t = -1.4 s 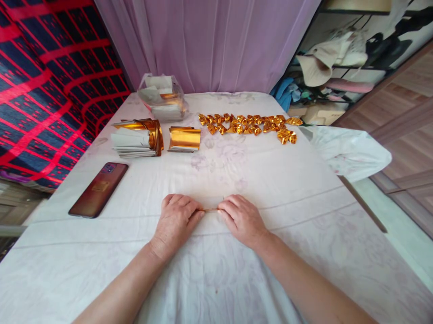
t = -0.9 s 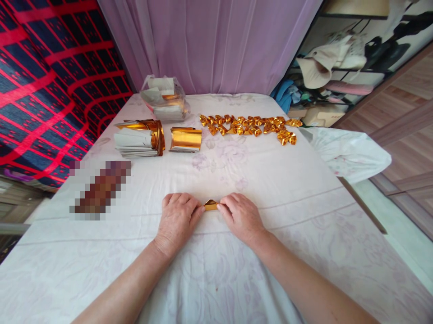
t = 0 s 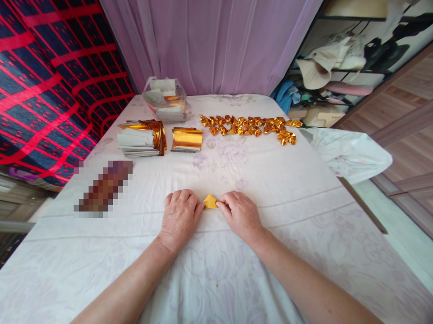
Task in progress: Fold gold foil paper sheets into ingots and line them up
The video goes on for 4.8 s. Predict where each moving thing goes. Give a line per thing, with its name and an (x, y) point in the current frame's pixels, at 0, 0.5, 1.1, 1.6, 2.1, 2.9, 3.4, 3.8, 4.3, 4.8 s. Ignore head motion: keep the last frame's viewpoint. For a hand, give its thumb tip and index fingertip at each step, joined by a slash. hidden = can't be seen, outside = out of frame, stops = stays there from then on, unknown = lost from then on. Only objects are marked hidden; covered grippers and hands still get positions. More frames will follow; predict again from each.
left hand: (202, 203)/(197, 207) (201, 204)/(199, 204) (202, 203)/(210, 197) (201, 205)/(210, 196) (202, 201)/(209, 194) (207, 201)/(209, 196) (199, 202)/(209, 195) (199, 203)/(209, 196) (199, 203)/(208, 196) (199, 209)/(211, 205)
right hand: (220, 200)/(223, 206) (221, 200)/(221, 205) (220, 201)/(219, 202) (220, 206)/(214, 202) (218, 212)/(209, 208) (230, 214)/(220, 207) (233, 216)/(220, 207) (215, 211)/(211, 198) (224, 218)/(217, 207) (223, 219)/(217, 207)

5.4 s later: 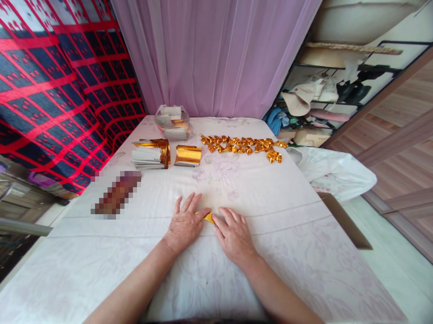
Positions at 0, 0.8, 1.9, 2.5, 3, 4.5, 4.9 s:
left hand: (199, 219)/(210, 210) (193, 221)/(200, 213) (199, 212)/(204, 212) (199, 210)/(207, 206) (204, 223)/(208, 221) (202, 231)/(207, 223) (201, 232)/(206, 225)
right hand: (216, 226)/(211, 216) (207, 234)/(203, 221) (227, 224)/(217, 211) (220, 223)/(212, 220) (214, 223)/(210, 223) (212, 218)/(211, 221) (212, 217)/(212, 220)

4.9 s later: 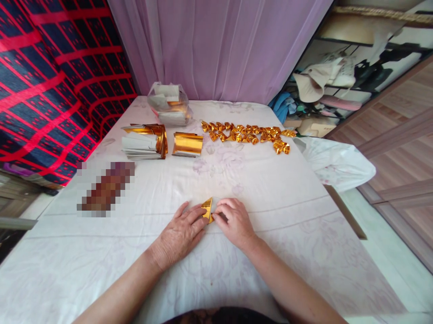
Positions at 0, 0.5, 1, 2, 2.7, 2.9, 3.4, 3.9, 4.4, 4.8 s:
left hand: (203, 228)/(209, 221) (202, 228)/(211, 219) (203, 228)/(212, 220) (203, 228)/(210, 222) (202, 228)/(211, 221) (203, 228)/(211, 221) (199, 229)/(208, 223) (200, 230)/(204, 226) (199, 228)/(203, 226) (207, 221)/(205, 204)

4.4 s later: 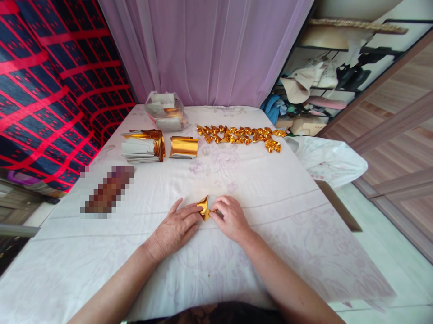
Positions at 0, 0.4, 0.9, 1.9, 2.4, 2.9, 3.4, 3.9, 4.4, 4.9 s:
folded gold foil sheet: (204, 209) (204, 208) (212, 205) (211, 201) stops
left hand: (196, 224)/(200, 223) (203, 218)/(201, 202) (201, 209)/(209, 200) (208, 217)/(211, 209) (208, 213)/(211, 210) (205, 215)/(208, 211) (202, 216)/(210, 211) stops
right hand: (212, 211)/(212, 213) (212, 212)/(212, 214) (234, 208)/(221, 201) (223, 211)/(215, 209) (221, 212)/(215, 209) (219, 207)/(217, 210) (218, 205)/(217, 208) (219, 205)/(218, 207) (223, 204)/(220, 206) (219, 205)/(220, 204)

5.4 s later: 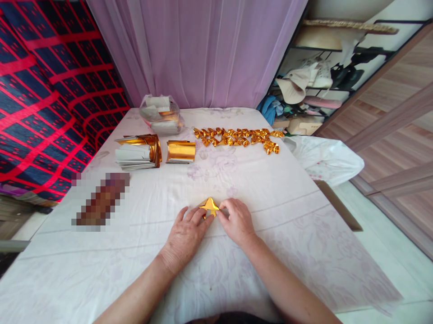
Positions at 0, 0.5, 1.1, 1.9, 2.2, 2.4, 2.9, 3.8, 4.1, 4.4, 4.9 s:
left hand: (201, 224)/(213, 215) (202, 225)/(213, 216) (197, 226)/(208, 221) (196, 215)/(201, 209) (198, 213)/(202, 212) (195, 212)/(200, 213) (200, 213)/(204, 210) (203, 211)/(202, 212) (202, 209)/(200, 211) (201, 208)/(200, 210) (201, 206)/(200, 205)
right hand: (220, 209)/(220, 210) (218, 212)/(218, 210) (219, 211)/(218, 211) (219, 219)/(212, 216) (219, 219)/(211, 216) (219, 220)/(211, 215) (215, 215)/(211, 214) (215, 209)/(214, 211) (215, 206)/(216, 210) (216, 204)/(215, 208) (216, 203)/(216, 206)

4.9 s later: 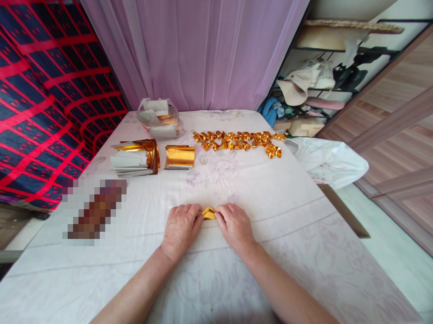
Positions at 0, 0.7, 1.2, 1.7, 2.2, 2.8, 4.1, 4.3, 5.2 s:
left hand: (201, 215)/(200, 214) (205, 215)/(205, 214) (207, 224)/(207, 221) (205, 224)/(210, 215) (206, 222)/(210, 212) (205, 218)/(210, 211) (201, 230)/(205, 225) (200, 230)/(205, 225) (209, 225)/(212, 219)
right hand: (217, 211)/(217, 215) (218, 211)/(214, 211) (215, 218)/(215, 216) (220, 214)/(215, 215) (222, 214)/(214, 212) (225, 217)/(216, 212) (207, 213)/(212, 211) (211, 208)/(212, 210) (223, 217)/(213, 214)

